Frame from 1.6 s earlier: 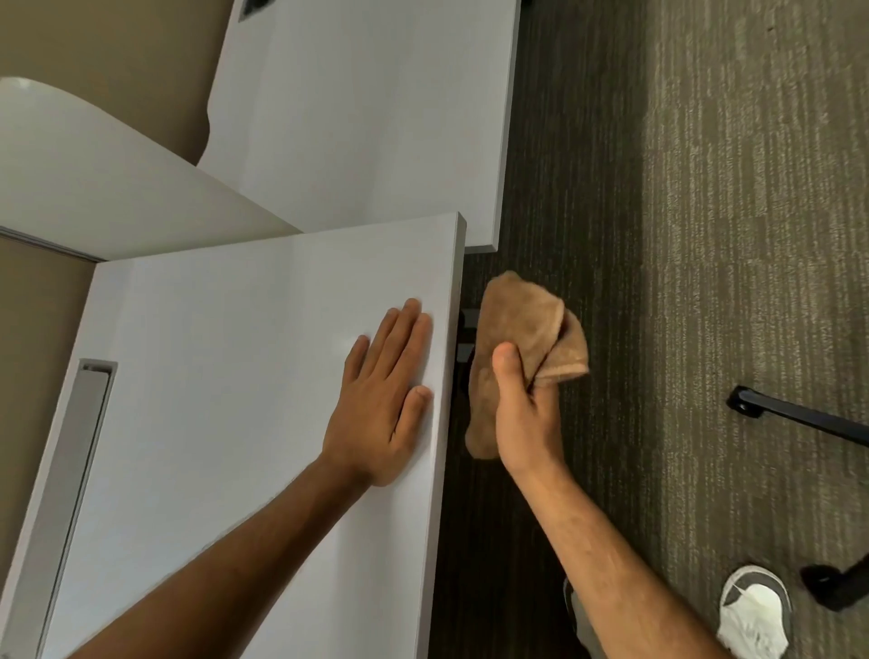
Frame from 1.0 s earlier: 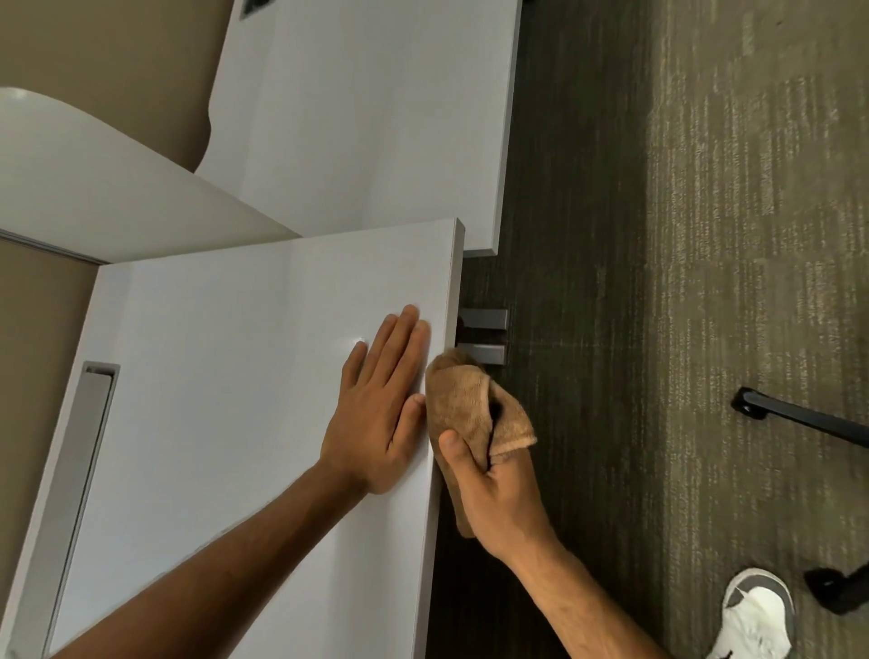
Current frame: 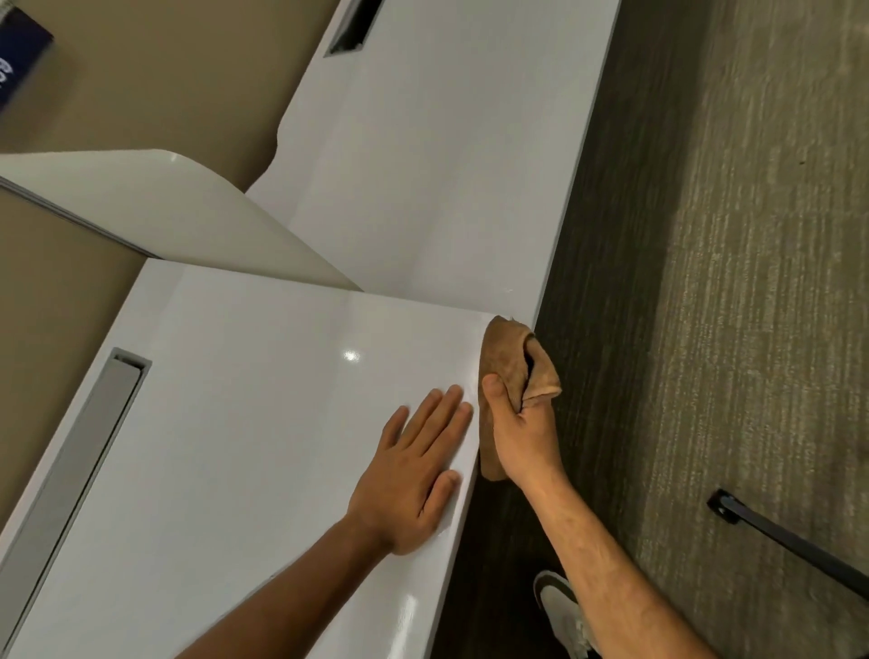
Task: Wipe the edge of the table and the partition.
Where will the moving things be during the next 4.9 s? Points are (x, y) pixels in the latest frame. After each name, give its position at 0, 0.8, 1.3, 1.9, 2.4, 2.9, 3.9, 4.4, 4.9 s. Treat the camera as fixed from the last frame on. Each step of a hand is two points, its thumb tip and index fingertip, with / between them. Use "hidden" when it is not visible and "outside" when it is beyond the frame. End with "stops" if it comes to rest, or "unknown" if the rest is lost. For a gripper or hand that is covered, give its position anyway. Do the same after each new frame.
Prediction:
brown cloth rag: (511, 378) (568, 390) (536, 247) (422, 250) (421, 297) (465, 302) (428, 289) (471, 297) (420, 284)
left hand: (456, 460)/(462, 401) (451, 433)/(446, 381) (411, 314)/(358, 295) (419, 306)/(364, 296) (419, 310)/(365, 304) (421, 310)/(366, 292) stops
right hand: (482, 372)/(521, 330) (558, 385)/(567, 351) (524, 232)/(527, 214) (411, 266)/(405, 247) (427, 312)/(411, 295) (460, 321)/(450, 300) (434, 279)/(418, 314) (474, 274)/(454, 316) (424, 269)/(415, 301)

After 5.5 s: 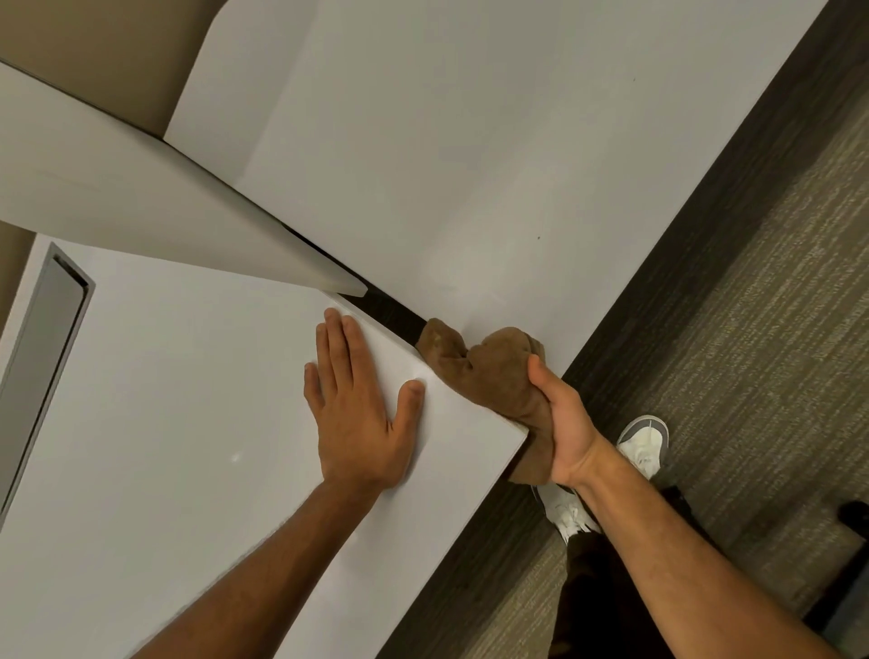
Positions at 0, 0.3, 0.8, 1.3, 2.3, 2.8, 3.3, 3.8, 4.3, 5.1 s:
brown cloth rag: (496, 380) (551, 419) (382, 323) (379, 325) (455, 575) (427, 473) (329, 399) (191, 452) (305, 602) (338, 423)
left hand: (413, 372)/(346, 317) (412, 372)/(346, 317) (413, 372)/(353, 319) (411, 370)/(354, 317) (383, 476)/(336, 399) (242, 629)/(193, 569) (250, 620)/(204, 565) (240, 624)/(183, 575) outside/(174, 590) (178, 618)/(132, 590)
right hand: (522, 363)/(474, 374) (579, 377)/(532, 393) (387, 319)/(379, 314) (374, 346)/(368, 324) (430, 639)/(460, 532) (372, 515)/(409, 427) (264, 422)/(306, 347) (160, 518)/(166, 441) outside/(265, 617) (287, 425)/(301, 373)

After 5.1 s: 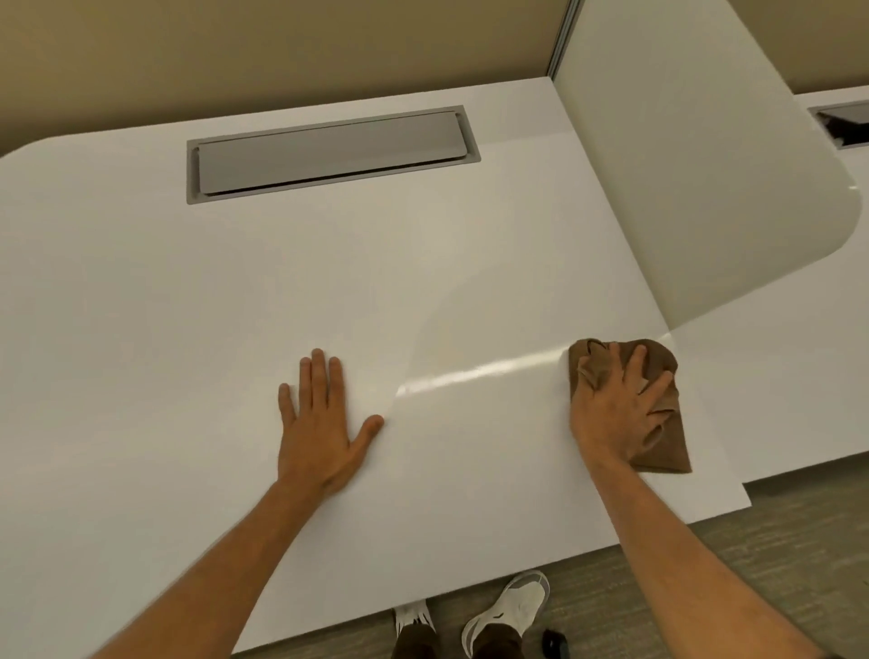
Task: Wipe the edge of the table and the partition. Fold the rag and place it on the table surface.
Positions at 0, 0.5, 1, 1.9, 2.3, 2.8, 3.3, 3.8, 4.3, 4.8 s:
brown cloth rag: (629, 401) (440, 315) (450, 446) outside outside outside outside outside outside outside
left hand: (377, 415)/(330, 361) (372, 410)/(328, 360) (363, 405)/(321, 358) (611, 600)/(532, 493) (731, 617)/(683, 554) (768, 649)/(728, 642) outside outside unknown
right hand: (584, 370)/(616, 351) (391, 328)/(401, 289) (422, 491)/(392, 447) outside/(784, 558) outside outside outside outside outside/(686, 539) outside/(741, 570)

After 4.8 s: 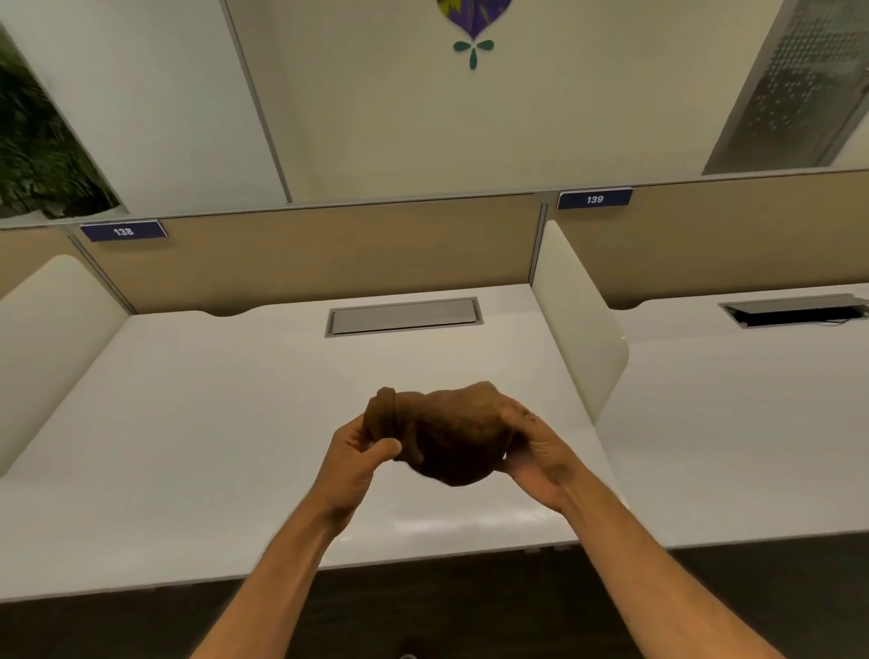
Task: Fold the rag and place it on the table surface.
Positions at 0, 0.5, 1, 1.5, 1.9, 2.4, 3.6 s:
brown cloth rag: (444, 432) (460, 447) (485, 455) (490, 453) (489, 411) (474, 370) (525, 356)
left hand: (394, 436)/(405, 412) (418, 421)/(413, 410) (470, 427)/(477, 421) (447, 410)/(440, 396) (503, 427)/(504, 391) (453, 358)/(463, 362) (510, 373)/(503, 350)
right hand: (494, 412)/(483, 401) (508, 432)/(512, 386) (502, 459)/(499, 398) (506, 417)/(500, 430) (511, 383)/(487, 392) (489, 351)/(489, 344) (532, 371)/(541, 351)

